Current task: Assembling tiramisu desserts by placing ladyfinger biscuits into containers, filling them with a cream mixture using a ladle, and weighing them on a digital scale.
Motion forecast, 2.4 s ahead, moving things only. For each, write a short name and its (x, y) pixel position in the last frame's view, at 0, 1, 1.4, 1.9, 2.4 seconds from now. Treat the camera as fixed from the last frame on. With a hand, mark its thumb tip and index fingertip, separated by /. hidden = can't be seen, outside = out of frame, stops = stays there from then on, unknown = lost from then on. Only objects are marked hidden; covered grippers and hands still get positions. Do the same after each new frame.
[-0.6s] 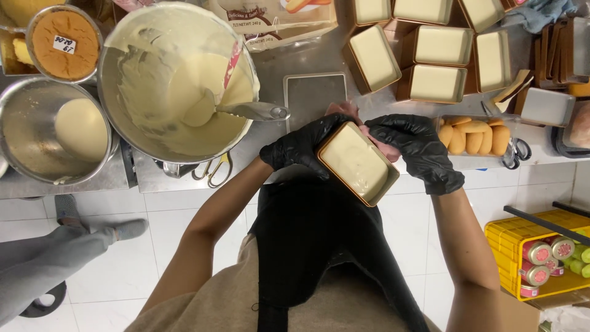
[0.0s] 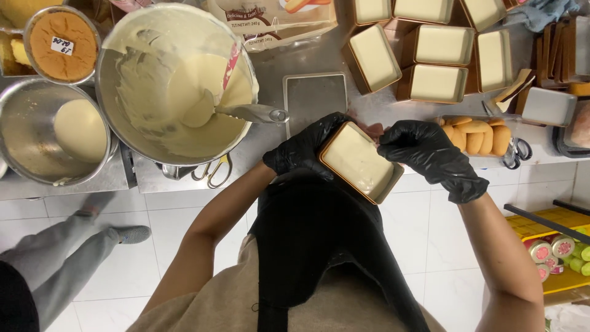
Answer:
rectangular gold tin filled with cream: (360, 162) (367, 153) (365, 148) (363, 155) (391, 152)
pink cloth: (373, 131) (411, 144) (402, 128) (384, 117) hidden
left hand: (337, 179)/(356, 122) (339, 177)/(355, 112) (339, 172)/(351, 108) (345, 176)/(341, 108) (366, 180)/(361, 106)
right hand: (382, 153)/(384, 147) (426, 148)/(425, 138) (433, 143)/(426, 131) (399, 179)/(429, 116) (444, 131)/(417, 114)

